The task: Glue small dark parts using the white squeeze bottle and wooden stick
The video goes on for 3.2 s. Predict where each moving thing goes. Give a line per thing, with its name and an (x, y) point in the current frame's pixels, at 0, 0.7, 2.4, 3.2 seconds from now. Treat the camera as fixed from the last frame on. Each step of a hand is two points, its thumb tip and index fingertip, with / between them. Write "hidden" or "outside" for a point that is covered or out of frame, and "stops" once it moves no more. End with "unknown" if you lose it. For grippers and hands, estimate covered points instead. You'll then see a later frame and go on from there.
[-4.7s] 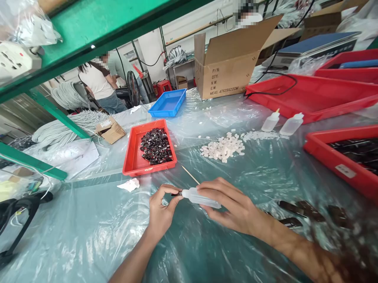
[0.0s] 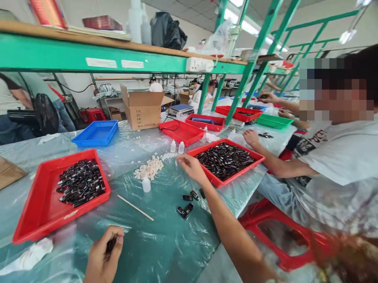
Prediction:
small dark plastic part: (110, 245) (116, 246) hidden (125, 236)
right hand: (173, 161)/(172, 162) (163, 159)/(166, 156) (163, 157)/(163, 157) (127, 230)/(130, 230)

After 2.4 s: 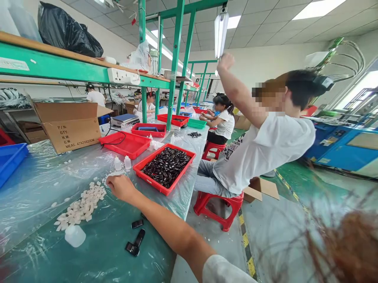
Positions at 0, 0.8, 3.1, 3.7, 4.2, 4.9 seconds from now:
right hand: (103, 188)/(105, 187) outside outside (99, 209)/(88, 210) (106, 211)/(101, 214) (118, 229)/(123, 223)

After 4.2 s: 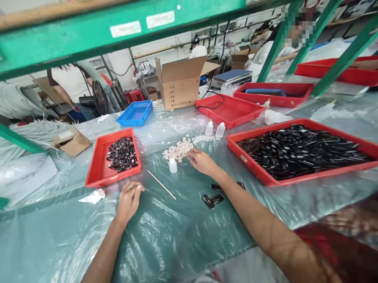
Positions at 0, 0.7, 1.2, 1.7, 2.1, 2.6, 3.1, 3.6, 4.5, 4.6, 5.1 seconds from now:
white squeeze bottle: (172, 165) (172, 165) (172, 165) (172, 165) (172, 166) (168, 175) (167, 185) (166, 190) (171, 185) (175, 176) (171, 183)
small dark plastic part: hidden (218, 185) (190, 187) (153, 195) (148, 196) (148, 189) (149, 191) (147, 193) (148, 195) (144, 195) (147, 193)
left hand: (139, 188)/(145, 191) (139, 189)/(142, 185) (152, 197)/(156, 195) (153, 197)/(151, 198) (153, 196)/(153, 193) (150, 193)/(152, 187) (149, 193)/(152, 189) (149, 195)/(152, 189) (148, 197)/(151, 192) (146, 197)/(149, 192) (150, 194)/(151, 189)
right hand: (191, 158)/(187, 158) (197, 175)/(202, 174) (182, 183)/(184, 181) (162, 193)/(167, 190) (172, 168)/(175, 163) (169, 180)/(168, 173) (168, 189)/(164, 182) (168, 194)/(156, 186) (170, 187)/(165, 170) (171, 177)/(169, 166) (168, 187)/(167, 178)

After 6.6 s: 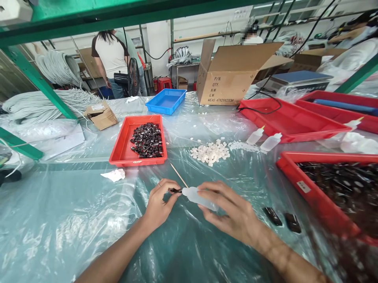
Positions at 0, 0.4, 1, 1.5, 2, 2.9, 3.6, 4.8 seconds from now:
white squeeze bottle: (201, 197) (216, 171) (199, 174) stops
thin wooden stick: (185, 183) (185, 183) (185, 183) (185, 183) (189, 193) (203, 206) (208, 201) (206, 216)
small dark plastic part: (175, 191) (174, 188) (172, 187) (171, 185) (155, 174) (161, 179) (162, 186) (159, 179)
left hand: (179, 191)/(180, 190) (178, 190)/(178, 188) (179, 190)/(175, 187) (176, 188)/(174, 185) (159, 175)/(158, 173) (165, 180)/(164, 178) (166, 184)/(169, 185) (164, 179)/(164, 178)
right hand: (202, 205)/(191, 196) (219, 173)/(216, 164) (199, 178)/(200, 172) (201, 184)/(201, 179) (205, 214)/(193, 211) (219, 215)/(207, 220) (221, 206)/(212, 212) (215, 224)/(204, 230)

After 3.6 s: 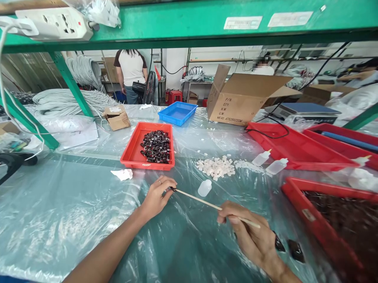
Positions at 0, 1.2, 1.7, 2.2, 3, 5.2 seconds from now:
thin wooden stick: (216, 208) (214, 220) (190, 214) stops
small dark plastic part: (169, 189) (167, 183) (164, 182) (174, 185) (189, 205) hidden
left hand: (174, 188)/(177, 190) (172, 184)/(172, 182) (166, 185)/(166, 182) (177, 188)/(176, 184) (194, 208)/(193, 207) unknown
right hand: (228, 216)/(219, 219) (221, 231)/(210, 235) (213, 199)/(210, 201) (215, 178)/(217, 177) (201, 208)/(195, 207) (192, 213)/(191, 217)

